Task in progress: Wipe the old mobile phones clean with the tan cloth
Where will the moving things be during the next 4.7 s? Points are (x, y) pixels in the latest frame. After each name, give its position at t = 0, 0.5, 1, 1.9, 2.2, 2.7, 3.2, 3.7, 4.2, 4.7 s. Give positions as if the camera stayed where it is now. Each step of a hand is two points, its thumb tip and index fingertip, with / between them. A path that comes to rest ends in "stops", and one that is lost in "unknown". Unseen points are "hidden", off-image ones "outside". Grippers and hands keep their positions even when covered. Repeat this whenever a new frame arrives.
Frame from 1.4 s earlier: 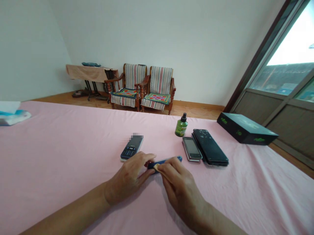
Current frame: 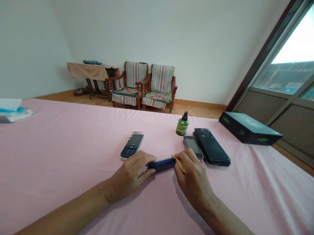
dark blue mobile phone: (164, 164) (173, 161) (163, 164) (165, 162) (164, 162) (164, 162) (163, 161) (163, 161) (160, 159) (162, 163)
tan cloth: (179, 164) (152, 167) (175, 163) (181, 171) (181, 176) (181, 169) (178, 175) (177, 177) (180, 182) (181, 180)
left hand: (154, 168)/(157, 163) (154, 169)/(159, 158) (155, 168)/(158, 167) (153, 168)/(156, 168) (153, 166)/(156, 167) (153, 166)/(156, 167) (152, 163)/(154, 162) (151, 163)/(153, 162) (150, 162)/(151, 160) (152, 165)/(157, 160)
right hand: (178, 160)/(172, 163) (158, 174)/(148, 166) (175, 160)/(169, 163) (183, 153)/(181, 153) (183, 158)/(178, 159) (181, 151)/(176, 150) (182, 160)/(177, 167) (183, 164)/(178, 170) (181, 166)/(177, 169) (180, 164)/(174, 164)

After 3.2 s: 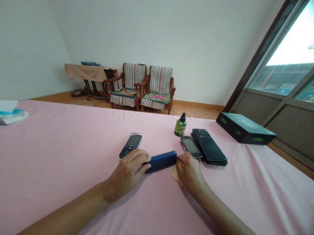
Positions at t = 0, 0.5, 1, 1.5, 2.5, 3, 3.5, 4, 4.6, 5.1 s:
dark blue mobile phone: (161, 162) (161, 162) (158, 159) (160, 164) (162, 168) (165, 164) (165, 163) (164, 164) (158, 169) (165, 165)
tan cloth: (176, 175) (176, 177) (178, 182) (179, 180) (180, 180) (179, 177) (180, 169) (174, 156) (165, 183) (175, 157)
left hand: (150, 164)/(152, 163) (149, 164)/(151, 163) (148, 163)/(149, 161) (150, 166)/(155, 161) (157, 191)/(161, 174) (155, 179)/(162, 171) (153, 174)/(161, 169) (154, 176)/(162, 172) (154, 176)/(159, 174) (154, 176)/(160, 174)
right hand: (180, 161)/(175, 168) (181, 164)/(176, 170) (179, 166)/(175, 169) (178, 165)/(172, 165) (178, 163)/(173, 166) (176, 158)/(172, 154) (179, 152)/(179, 149) (176, 156)/(170, 158) (165, 165)/(156, 164) (176, 155)/(170, 155)

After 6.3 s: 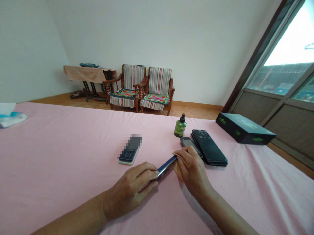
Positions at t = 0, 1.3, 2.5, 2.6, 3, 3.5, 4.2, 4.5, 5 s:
dark blue mobile phone: (165, 167) (172, 162) (173, 161) (174, 161) (163, 171) (175, 161) (156, 176) (156, 176) (166, 165)
tan cloth: (177, 168) (163, 183) (162, 182) (159, 185) (177, 165) (161, 184) (166, 177) (165, 177) (156, 188)
left hand: (155, 182)/(162, 179) (154, 182)/(157, 172) (154, 182)/(158, 169) (152, 181)/(158, 170) (156, 183)/(159, 173) (154, 182)/(159, 169) (155, 183)/(160, 171) (155, 183)/(161, 173) (152, 181)/(159, 167)
right hand: (178, 156)/(172, 155) (160, 182)/(150, 181) (161, 181)/(148, 178) (159, 184)/(147, 183) (174, 160)/(169, 161) (160, 183)/(148, 181) (163, 176)/(152, 175) (163, 175)/(151, 176) (157, 190)/(144, 192)

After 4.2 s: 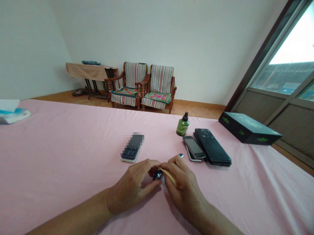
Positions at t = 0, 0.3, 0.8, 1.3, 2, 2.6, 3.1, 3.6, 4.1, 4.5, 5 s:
dark blue mobile phone: (158, 174) (159, 174) (169, 163) (165, 169) (161, 165) (161, 164) (161, 162) (163, 163) (162, 163) (161, 163) (164, 176)
tan cloth: (169, 176) (168, 175) (158, 186) (178, 165) (175, 176) (166, 167) (165, 166) (155, 173) (157, 174) (157, 175) (172, 174)
left hand: (157, 181)/(163, 169) (158, 181)/(163, 171) (154, 179)/(162, 165) (157, 179)/(160, 175) (153, 170)/(157, 167) (154, 171)/(157, 166) (156, 172)/(158, 166) (156, 176)/(159, 168) (157, 173)/(158, 168) (156, 173)/(157, 167) (166, 200)/(161, 190)
right hand: (166, 174)/(155, 173) (165, 174)/(154, 174) (160, 189)/(146, 190) (176, 162)/(168, 161) (175, 162)/(167, 158) (173, 176)/(163, 168) (171, 186)/(159, 170) (157, 190)/(149, 182) (161, 189)/(154, 184) (165, 184)/(156, 180) (170, 173)/(164, 175)

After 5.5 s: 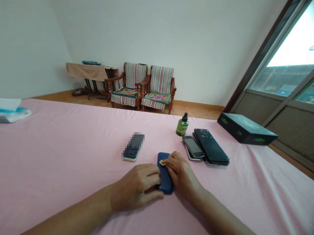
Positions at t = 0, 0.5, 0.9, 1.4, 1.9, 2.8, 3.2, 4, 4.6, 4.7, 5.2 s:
tan cloth: (163, 163) (160, 153) (161, 159) (161, 156) (162, 157) (173, 156) (167, 155) (168, 157) (167, 159) (166, 161) (164, 160)
right hand: (166, 165)/(159, 167) (164, 152)/(158, 155) (167, 162)/(160, 164) (168, 159)/(160, 160) (169, 159)/(161, 161) (177, 157)/(173, 159) (173, 156)/(166, 157) (174, 157)/(167, 161) (174, 162)/(165, 164) (172, 162)/(165, 165) (171, 163)/(162, 164)

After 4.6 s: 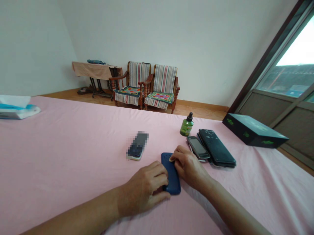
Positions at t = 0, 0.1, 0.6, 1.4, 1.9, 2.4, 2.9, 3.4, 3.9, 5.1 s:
tan cloth: (171, 159) (170, 161) (168, 159) (167, 155) (166, 158) (163, 154) (165, 154) (167, 154) (169, 154) (175, 163)
right hand: (178, 162)/(170, 164) (177, 162)/(169, 164) (175, 163)/(166, 164) (173, 157)/(164, 158) (171, 159)/(162, 161) (169, 155)/(160, 153) (167, 157)/(158, 159) (169, 166)/(162, 172) (175, 157)/(165, 157) (178, 167)/(169, 167)

